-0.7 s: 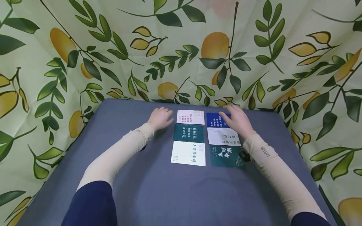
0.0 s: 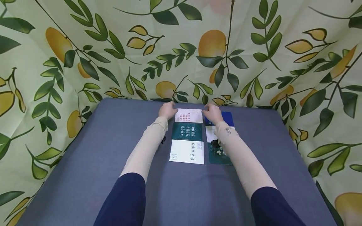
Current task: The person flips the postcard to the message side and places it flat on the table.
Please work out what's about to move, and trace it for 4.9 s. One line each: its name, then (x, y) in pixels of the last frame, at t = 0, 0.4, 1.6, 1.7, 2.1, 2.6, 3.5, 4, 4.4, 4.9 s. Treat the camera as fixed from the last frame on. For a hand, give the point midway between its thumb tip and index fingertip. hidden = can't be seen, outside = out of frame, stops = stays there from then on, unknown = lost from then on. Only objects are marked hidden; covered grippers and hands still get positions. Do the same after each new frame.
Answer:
left hand: (177, 107) (178, 114) (176, 111) (176, 110) (179, 108) (178, 108) (179, 106) (180, 110) (180, 112) (180, 115)
right hand: (206, 109) (204, 115) (203, 115) (203, 114) (205, 111) (204, 111) (204, 108) (204, 111) (203, 115) (203, 117)

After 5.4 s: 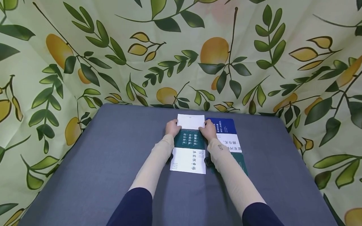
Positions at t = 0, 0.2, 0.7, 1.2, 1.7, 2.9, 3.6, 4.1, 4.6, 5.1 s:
left hand: (180, 123) (181, 123) (181, 123) (180, 120) (191, 114) (210, 120) (209, 118) (210, 125) (207, 123) (207, 118)
right hand: (204, 125) (204, 125) (203, 125) (205, 122) (214, 115) (240, 125) (243, 124) (242, 124) (239, 123) (238, 120)

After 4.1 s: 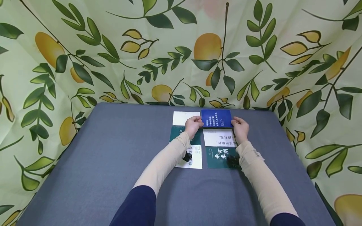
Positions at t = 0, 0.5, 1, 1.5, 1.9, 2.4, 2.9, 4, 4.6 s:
left hand: (205, 121) (202, 119) (202, 115) (202, 114) (204, 115) (203, 116) (205, 119) (206, 127) (206, 128)
right hand: (237, 119) (233, 118) (232, 116) (232, 115) (234, 115) (232, 117) (232, 119) (230, 123) (231, 124)

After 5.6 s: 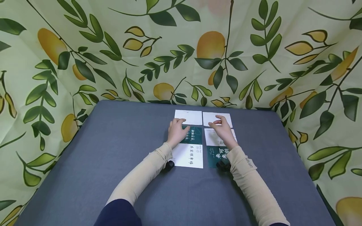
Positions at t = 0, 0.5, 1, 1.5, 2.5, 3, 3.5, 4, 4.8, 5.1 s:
dark green postcard with small white text: (188, 134) (188, 134) (187, 132) (188, 128) (189, 124) (188, 126) (186, 127) (187, 130) stops
left hand: (189, 124) (179, 132) (175, 131) (175, 128) (174, 124) (175, 126) (175, 127) (177, 131) stops
right hand: (215, 119) (202, 133) (203, 133) (206, 128) (208, 124) (207, 125) (203, 129) (203, 132) stops

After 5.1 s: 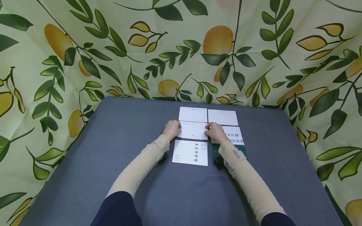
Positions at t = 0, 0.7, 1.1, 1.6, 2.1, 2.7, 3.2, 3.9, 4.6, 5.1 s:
pale lavender postcard with dark text: (228, 135) (228, 135) (228, 135) (226, 137) (226, 136) (225, 131) (223, 130) (223, 128) (224, 126) (225, 129)
left hand: (181, 130) (185, 129) (201, 123) (217, 134) (218, 134) (213, 129) (211, 128) (210, 126) stops
right hand: (207, 131) (210, 127) (226, 127) (242, 130) (246, 132) (247, 133) (245, 133) (244, 128) stops

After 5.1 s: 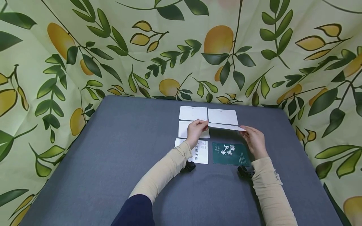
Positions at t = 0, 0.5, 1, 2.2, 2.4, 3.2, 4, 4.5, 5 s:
left hand: (210, 123) (215, 127) (217, 132) (216, 132) (216, 133) (215, 133) (214, 128) (200, 131) (187, 143)
right hand: (245, 126) (246, 128) (246, 132) (243, 132) (242, 133) (241, 133) (239, 129) (226, 132) (214, 141)

